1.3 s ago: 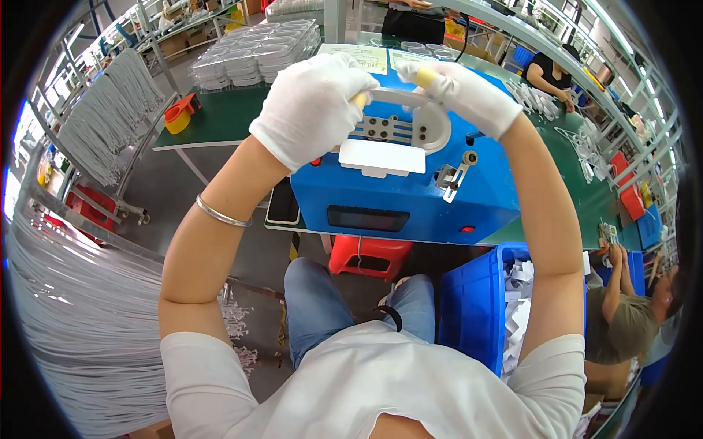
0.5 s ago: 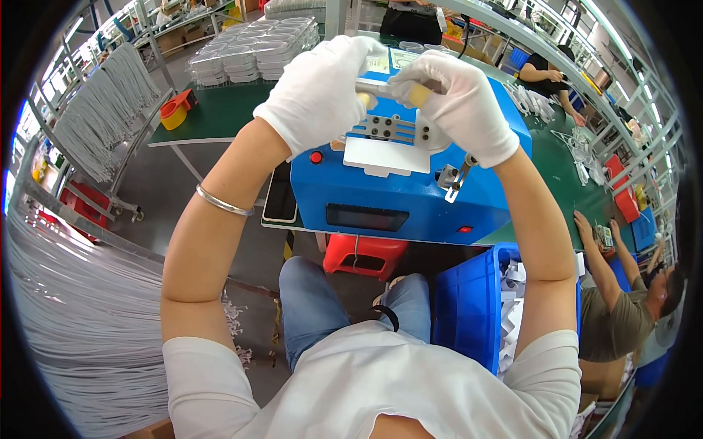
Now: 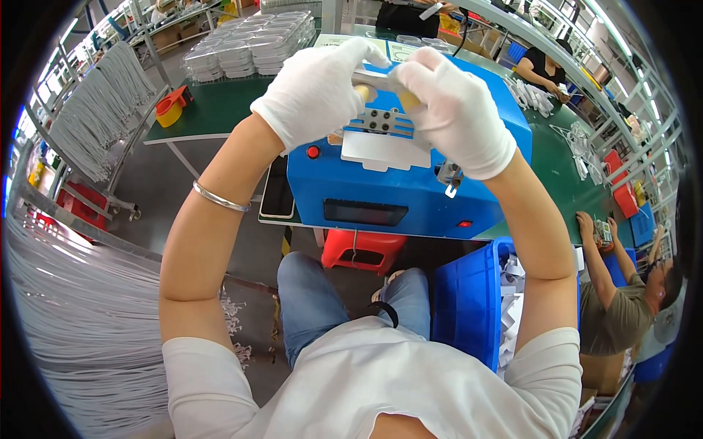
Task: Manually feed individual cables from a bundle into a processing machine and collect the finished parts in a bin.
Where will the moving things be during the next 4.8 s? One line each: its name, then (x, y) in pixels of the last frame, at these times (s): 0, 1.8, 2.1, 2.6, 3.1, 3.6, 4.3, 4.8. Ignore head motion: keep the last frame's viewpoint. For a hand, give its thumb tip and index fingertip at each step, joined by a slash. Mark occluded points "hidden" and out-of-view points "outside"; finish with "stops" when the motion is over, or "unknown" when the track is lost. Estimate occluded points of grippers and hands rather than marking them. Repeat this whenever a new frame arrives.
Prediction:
coiled white cable in a paper sleeve: (384, 114) (544, 188) (544, 188) hidden hidden hidden hidden hidden
white paper cable sleeve: hidden hidden hidden (535, 235) (444, 139) (387, 109) (378, 111) (387, 112)
left hand: (363, 92)/(370, 67) (322, 257)/(316, 228) (328, 256)/(324, 234) (432, 286)/(441, 268) (383, 119)/(394, 96) (327, 78)/(329, 72) (362, 154)/(375, 158) (68, 263)/(62, 270)
right hand: (407, 89)/(399, 78) (561, 218)/(565, 220) (546, 266)/(548, 263) (563, 226)/(557, 214) (521, 129)/(503, 114) (448, 113)/(442, 94) (412, 83)/(409, 76) (497, 200)/(500, 164)

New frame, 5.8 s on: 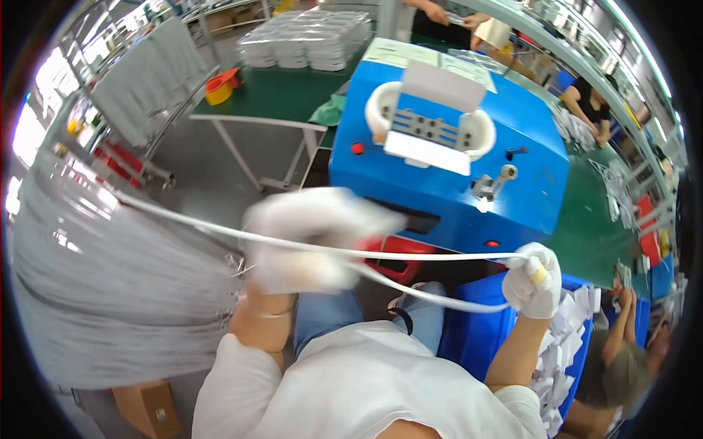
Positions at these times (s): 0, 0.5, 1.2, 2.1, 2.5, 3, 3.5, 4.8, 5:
white cable: (439, 257) (434, 338) (450, 277) (482, 262) (508, 261) (534, 262) (552, 272) (523, 195) (454, 177)
left hand: (352, 277)/(363, 255) (274, 238)/(289, 260) (444, 213)/(436, 227) (366, 116)/(367, 117) (379, 127)/(374, 121) (351, 177)/(351, 159) (404, 293)/(416, 276) (420, 334)/(434, 325) (421, 311)/(442, 296)
right hand: (536, 264)/(516, 259) (560, 260)/(551, 247) (483, 275)/(471, 274) (549, 240)/(547, 243) (579, 220)/(575, 222) (581, 176)/(580, 180) (594, 218)/(591, 220) (539, 241)/(523, 264) (536, 210)/(524, 223)

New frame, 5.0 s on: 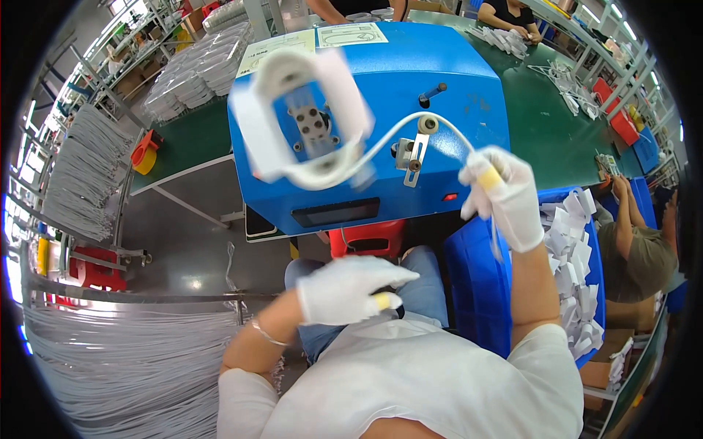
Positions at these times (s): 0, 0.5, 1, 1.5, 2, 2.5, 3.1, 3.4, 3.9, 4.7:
white paper cable sleeve: (302, 116) (302, 116) (300, 110) (310, 118) (300, 120) (289, 124) (280, 128) (274, 133) (295, 133) (613, 179)
white cable: (368, 154) (376, 111) (194, 155) (351, 115) (335, 128) (326, 131) (327, 131) (335, 125) (302, 113) (603, 173)
left hand: (395, 303)/(412, 277) (326, 30)/(359, 28) (233, 98)/(248, 87) (274, 94)/(276, 80) (280, 97)/(281, 69) (283, 95)/(281, 69) (274, 89)/(271, 66) (234, 135)/(241, 105) (314, 183)/(315, 125) (280, 249)/(280, 207)
right hand: (475, 150)/(469, 169) (358, 14)/(362, 12) (348, 74)/(333, 64) (341, 70)/(331, 65) (313, 68)/(307, 71) (320, 70)/(307, 66) (292, 80)/(314, 78) (319, 76)/(310, 73) (334, 87)/(318, 81) (553, 188)/(549, 183)

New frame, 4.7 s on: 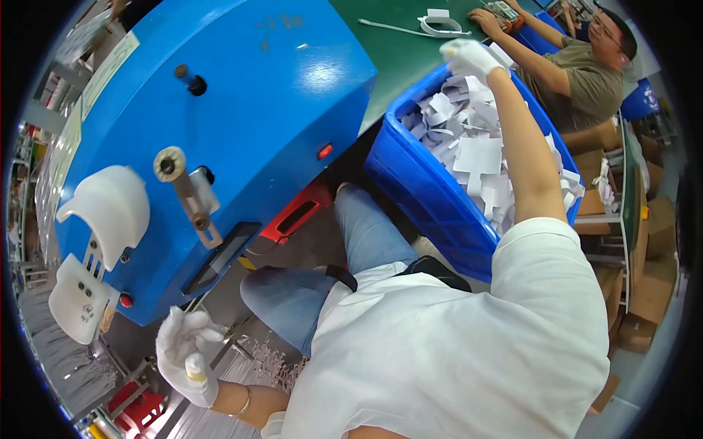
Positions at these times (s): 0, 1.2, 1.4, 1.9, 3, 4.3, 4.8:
white paper cable sleeve: hidden (447, 99) (398, 269) (74, 332) (81, 276) (81, 264) (81, 264)
white cable: hidden hidden hidden hidden hidden (181, 413) (261, 326)
left hand: (195, 367)/(170, 309) (345, 253)/(326, 206) (331, 260)/(249, 156) (46, 313)/(41, 297) (134, 264)/(146, 238) (301, 368)/(299, 352) outside
right hand: (447, 59)/(440, 54) (484, 111)/(502, 110) (446, 173)/(483, 188) (88, 188)/(70, 177) (53, 218)/(57, 199) outside/(149, 423) (435, 85)/(360, 102)

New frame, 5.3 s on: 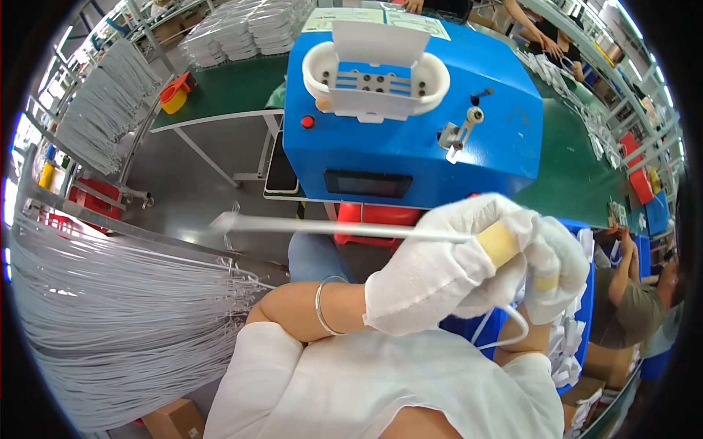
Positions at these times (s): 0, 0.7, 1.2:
white cable: (507, 309) (449, 221) (474, 239)
left hand: (492, 212)/(504, 237) (294, 92)/(295, 92) (305, 101)/(297, 99)
right hand: (538, 241)/(527, 209) (530, 180)/(528, 184) (556, 129)/(552, 132)

